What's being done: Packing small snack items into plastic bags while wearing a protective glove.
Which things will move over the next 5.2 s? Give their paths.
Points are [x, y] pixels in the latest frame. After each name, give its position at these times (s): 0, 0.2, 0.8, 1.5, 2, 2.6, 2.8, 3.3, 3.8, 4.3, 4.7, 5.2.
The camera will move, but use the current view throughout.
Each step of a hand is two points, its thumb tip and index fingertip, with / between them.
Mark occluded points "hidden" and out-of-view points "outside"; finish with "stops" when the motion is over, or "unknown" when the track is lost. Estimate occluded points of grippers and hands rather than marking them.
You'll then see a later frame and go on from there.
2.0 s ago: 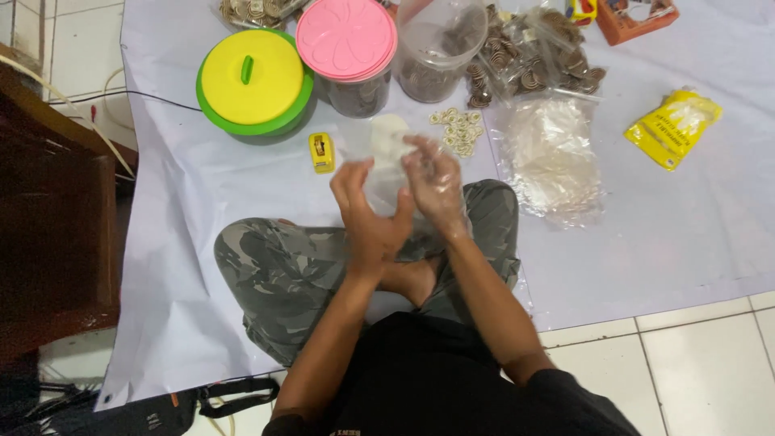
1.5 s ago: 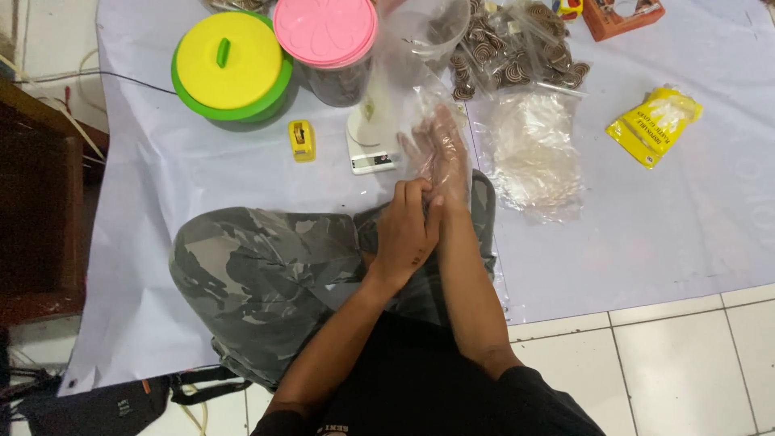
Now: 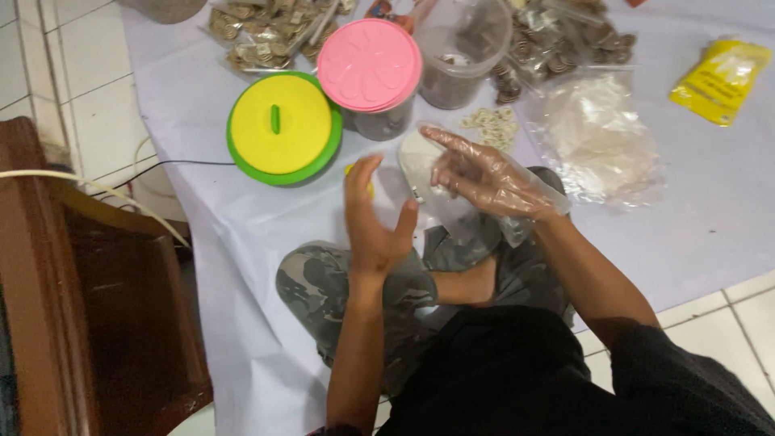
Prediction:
clear plastic bag: [446, 206] [440, 212] [483, 221] [473, 225] [480, 227] [447, 208] [427, 166] [450, 140] [470, 122] [461, 46] outside [471, 1]
left hand: [417, 198]/[388, 161] [412, 164]/[422, 142] [511, 189]/[480, 133] [495, 174]/[490, 157] [516, 171]/[497, 161] [429, 156]/[442, 154] [380, 108]/[418, 111] [444, 94]/[440, 85] [449, 132]/[443, 112] [426, 55]/[423, 41] outside [454, 0]/outside
right hand: [441, 176]/[424, 125] [428, 171]/[418, 112] [467, 71]/outside [588, 7]/outside [622, 9]/outside [626, 36]/[586, 34] [516, 104]/[502, 102] [471, 148]/[466, 154] [497, 101]/[493, 103] [504, 34]/[495, 25] [455, 46]/[437, 33] [448, 53]/[435, 45]

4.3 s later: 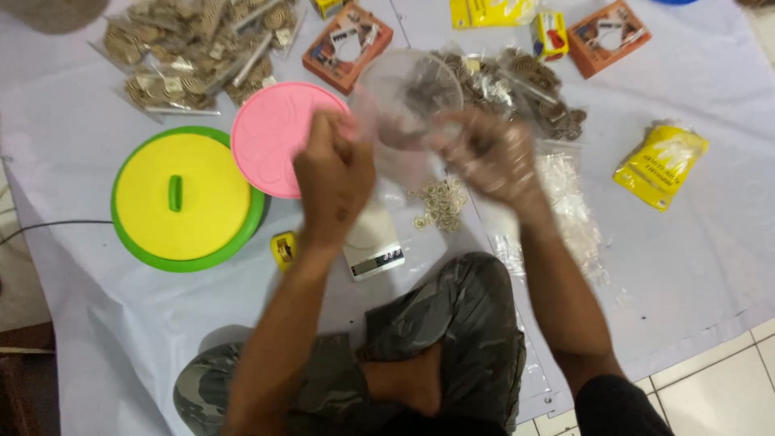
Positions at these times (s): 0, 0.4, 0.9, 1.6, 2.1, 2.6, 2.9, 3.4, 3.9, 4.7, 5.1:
clear plastic bag: [397, 139] [376, 50] [414, 81] [402, 72] [388, 42] [367, 56] [390, 72] [406, 112] [413, 118] [387, 96] [372, 86]
handful of brown spiral snacks: hidden [388, 139] [400, 144] [416, 150] [428, 107] [436, 101] [457, 74] [434, 89] [420, 100] [457, 59] hidden
left hand: [355, 148]/[352, 133] [332, 2]/outside [393, 74]/[388, 49] [376, 82]/[361, 56] [355, 58]/[341, 30] [325, 44]/[301, 2] [361, 70]/[357, 34] [415, 91]/[404, 66] [404, 93]/[396, 68] [343, 72]/[339, 53] [344, 82]/[339, 65]
right hand: [448, 128]/[438, 116] [397, 97]/[378, 77] [390, 97]/[376, 82] [395, 121]/[391, 118] [443, 125]/[411, 107] [428, 100]/[419, 89] [451, 63]/[439, 57] [429, 71]/[419, 67] [406, 84]/[415, 90] [442, 44]/[442, 47] [417, 129]/[414, 122]

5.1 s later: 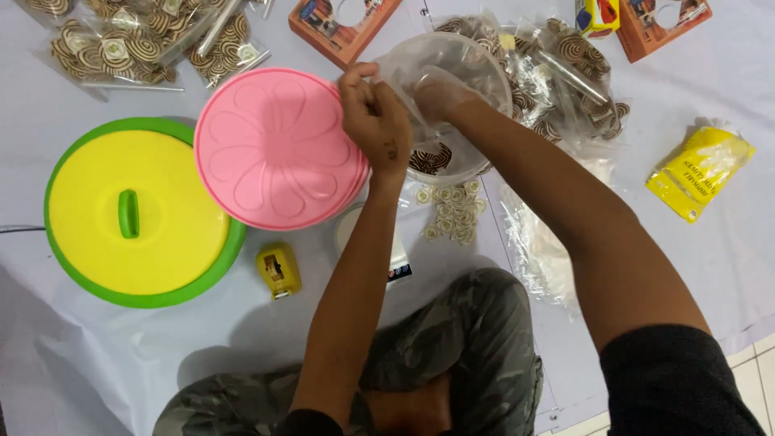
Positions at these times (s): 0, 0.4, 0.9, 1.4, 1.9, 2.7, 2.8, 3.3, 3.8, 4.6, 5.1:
clear plastic bag: [412, 94] [431, 91] [434, 89] [442, 119] [446, 125] [445, 130] [446, 131] [455, 129] [454, 126] [457, 120] [456, 119]
handful of brown spiral snacks: hidden hidden hidden [483, 124] [497, 107] [488, 135] [481, 133] [473, 99] [476, 98] [478, 89] [469, 88]
left hand: [378, 86]/[376, 67] [398, 72]/[402, 54] [403, 73]/[405, 54] [413, 93]/[413, 65] [422, 106]/[430, 79] [426, 116]/[438, 92] [427, 116]/[442, 93] [429, 115]/[443, 89] [428, 109]/[442, 84] [428, 102]/[438, 79] [429, 102]/[437, 78]
right hand: [437, 125]/[434, 116] [425, 138]/[426, 125] [419, 145]/[430, 135] [458, 127]/[459, 113] [470, 108]/[472, 120] [468, 143]/[459, 148] [461, 138]/[458, 146] [451, 92]/[446, 103] [454, 85]/[446, 94] [473, 41]/[456, 62] [463, 38]/[453, 50]

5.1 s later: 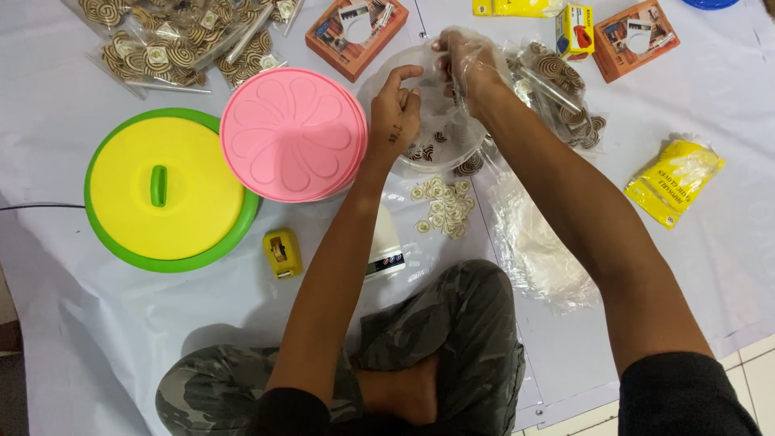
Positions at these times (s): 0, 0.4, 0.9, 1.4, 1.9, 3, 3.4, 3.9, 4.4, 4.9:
clear plastic bag: [438, 109] [437, 106] [438, 102] [441, 118] [426, 221] [383, 203] [388, 183] [447, 199] [428, 204] [420, 203]
handful of brown spiral snacks: [451, 82] [435, 91] [421, 127] [444, 129] [430, 264] [368, 210] [377, 195] [435, 222] [415, 227] [407, 223]
left hand: [414, 94]/[421, 72] [414, 94]/[421, 71] [416, 87]/[420, 57] [370, 163]/[382, 140] [397, 248]/[430, 231] [349, 183]/[347, 184] [354, 213]/[348, 197] [392, 259]/[392, 234] [392, 277]/[388, 234] [372, 266]/[360, 247]
right hand: [443, 38]/[435, 49] [453, 15]/[440, 35] [453, 98]/[446, 78] [515, 101]/[511, 87] [470, 278]/[476, 188] [416, 202]/[405, 176] [412, 194]/[401, 170] [473, 214]/[460, 188] [450, 214]/[438, 191] [444, 209]/[429, 186]

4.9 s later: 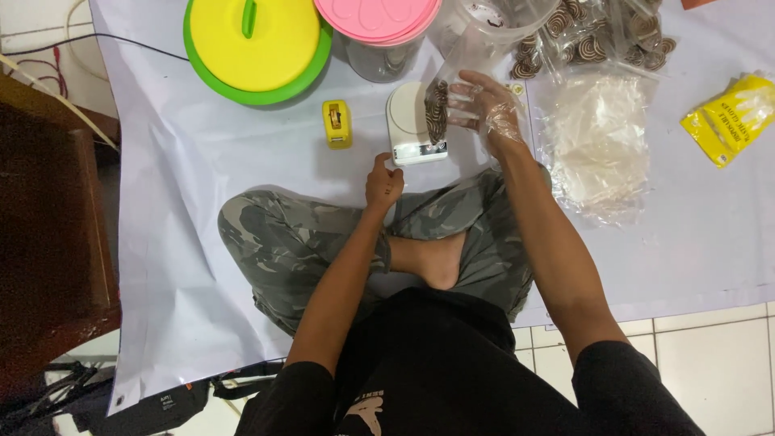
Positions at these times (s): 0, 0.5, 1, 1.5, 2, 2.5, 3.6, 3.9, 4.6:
clear plastic bag: [451, 91] [437, 84] [441, 105] [441, 105] [438, 104] [463, 114] [413, 172] [430, 223] [493, 219]
handful of brown spiral snacks: [436, 111] [422, 95] [421, 110] [421, 110] [432, 120] [424, 129] [387, 173] [427, 235] [479, 229]
left hand: [397, 173]/[388, 156] [391, 176]/[385, 161] [388, 176]/[383, 163] [387, 177]/[382, 164] [389, 152]/[396, 154] [402, 125]/[438, 128] [372, 170]/[395, 166] [420, 189]/[461, 196] [479, 207]/[499, 210]
right hand: [472, 95]/[462, 73] [459, 91]/[454, 66] [465, 102]/[479, 107] [469, 101]/[475, 114] [437, 92]/[436, 93] [562, 80]/[540, 71] [616, 98]/[566, 52] [581, 111]/[539, 41] [626, 123]/[612, 39]

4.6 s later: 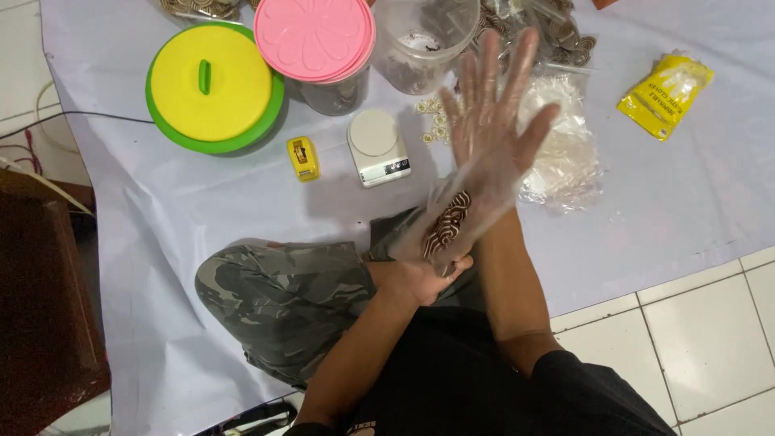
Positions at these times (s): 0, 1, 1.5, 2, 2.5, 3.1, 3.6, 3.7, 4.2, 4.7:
clear plastic bag: [458, 212] [411, 187] [416, 181] [408, 177] [400, 173] [383, 132] [370, 129] stops
handful of brown spiral snacks: [447, 224] [379, 194] [396, 186] [388, 184] [387, 176] [372, 131] [359, 124] stops
single brown spiral snack: hidden hidden hidden [413, 165] [413, 172] [397, 117] [420, 142] [425, 142] [431, 139] hidden
left hand: [442, 203]/[462, 203] [358, 182]/[389, 176] [377, 180]/[391, 192] [366, 164]/[368, 153] [371, 153]/[370, 150] [357, 132]/[354, 136] [329, 179]/[325, 173] [327, 184]/[326, 179] [336, 185]/[336, 183] [337, 185]/[339, 182]
right hand: [552, 105]/[526, 35] [452, 174]/[439, 155] [408, 196]/[404, 154] [413, 170]/[419, 165] [406, 180]/[411, 176] [390, 120]/[398, 130] [422, 135]/[432, 143] [428, 136]/[435, 144] [436, 134]/[442, 142] [456, 53]/[462, 74]

